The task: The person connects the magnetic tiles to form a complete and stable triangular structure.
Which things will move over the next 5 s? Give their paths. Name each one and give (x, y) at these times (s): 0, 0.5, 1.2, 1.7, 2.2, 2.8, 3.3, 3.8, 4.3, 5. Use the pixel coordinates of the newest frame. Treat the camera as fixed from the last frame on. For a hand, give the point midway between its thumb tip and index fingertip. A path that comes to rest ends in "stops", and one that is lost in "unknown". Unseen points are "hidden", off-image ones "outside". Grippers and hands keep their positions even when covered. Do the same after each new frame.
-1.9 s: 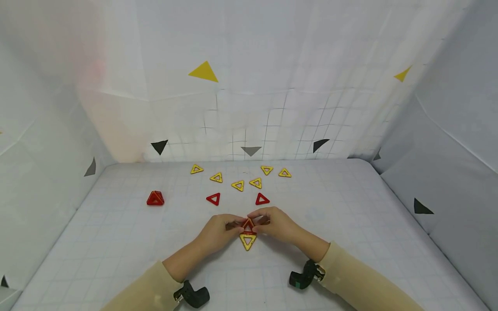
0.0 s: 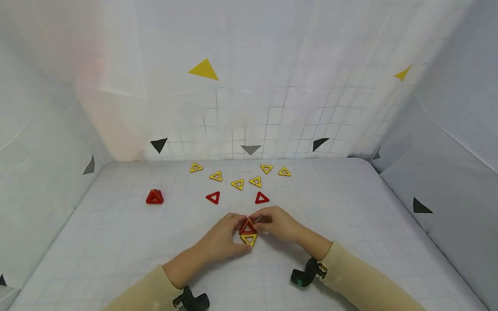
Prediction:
red and yellow tile pyramid: (248, 230) (249, 227) (249, 227) (248, 227) (248, 227) (247, 226) (246, 226) (236, 224) (208, 211) (197, 196)
left hand: (256, 233) (255, 226) (253, 223) (251, 227) (251, 227) (251, 226) (251, 225) (241, 221) (214, 208) (202, 193)
right hand: (256, 224) (257, 224) (256, 226) (256, 227) (256, 228) (255, 227) (254, 227) (254, 228) (255, 228) (267, 210)

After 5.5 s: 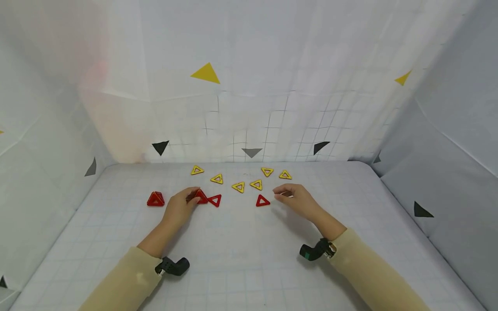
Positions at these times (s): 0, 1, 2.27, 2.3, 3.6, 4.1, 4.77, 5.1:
red triangle tile: (216, 200) (216, 200) (219, 203) (218, 203) (223, 218) (227, 227) (237, 234) (243, 235)
yellow triangle tile: (286, 175) (286, 175) (285, 174) (285, 174) (275, 190) (279, 200) (275, 226) (268, 232)
left hand: (204, 194) (215, 193) (226, 204) (226, 204) (231, 220) (234, 229) (244, 236) (249, 236)
right hand: (280, 195) (292, 179) (290, 173) (290, 173) (278, 188) (283, 200) (278, 226) (271, 233)

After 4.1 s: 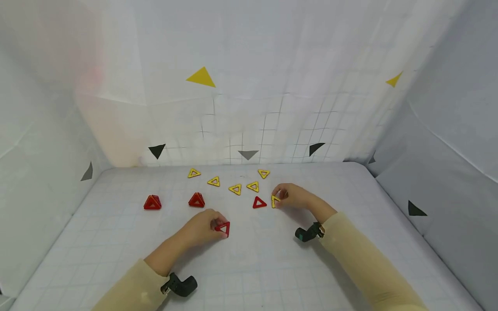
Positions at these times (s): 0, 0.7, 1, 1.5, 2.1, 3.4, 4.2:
red triangle tile: (224, 229) (234, 236) (240, 237) (243, 237) (246, 237) stops
yellow triangle tile: (275, 201) (271, 226) (264, 233) (258, 236) stops
left hand: (231, 231) (241, 237) (246, 238) (250, 239) (252, 237) (252, 235) (220, 192)
right hand: (279, 201) (275, 227) (268, 234) (262, 237) stops

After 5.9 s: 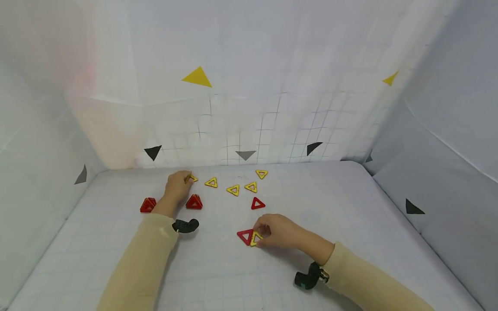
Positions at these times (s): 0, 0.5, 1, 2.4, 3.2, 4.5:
yellow triangle tile: (191, 178) (190, 179) (190, 177) (224, 234) (233, 240) (236, 240)
left hand: (196, 176) (195, 178) (196, 177) (231, 234) (240, 241) (243, 240)

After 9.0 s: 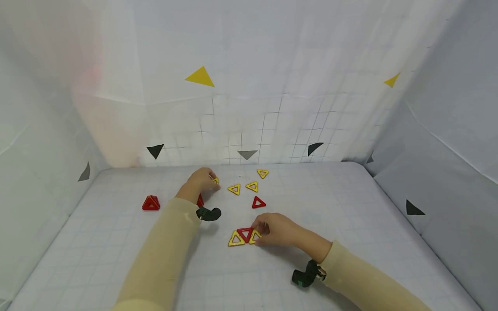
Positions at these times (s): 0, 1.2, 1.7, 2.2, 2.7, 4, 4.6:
yellow triangle tile: (216, 181) (221, 181) (231, 196) (236, 213) (236, 214) (242, 222) (244, 222)
left hand: (222, 184) (230, 182) (240, 198) (245, 215) (246, 217) (247, 221) (249, 222)

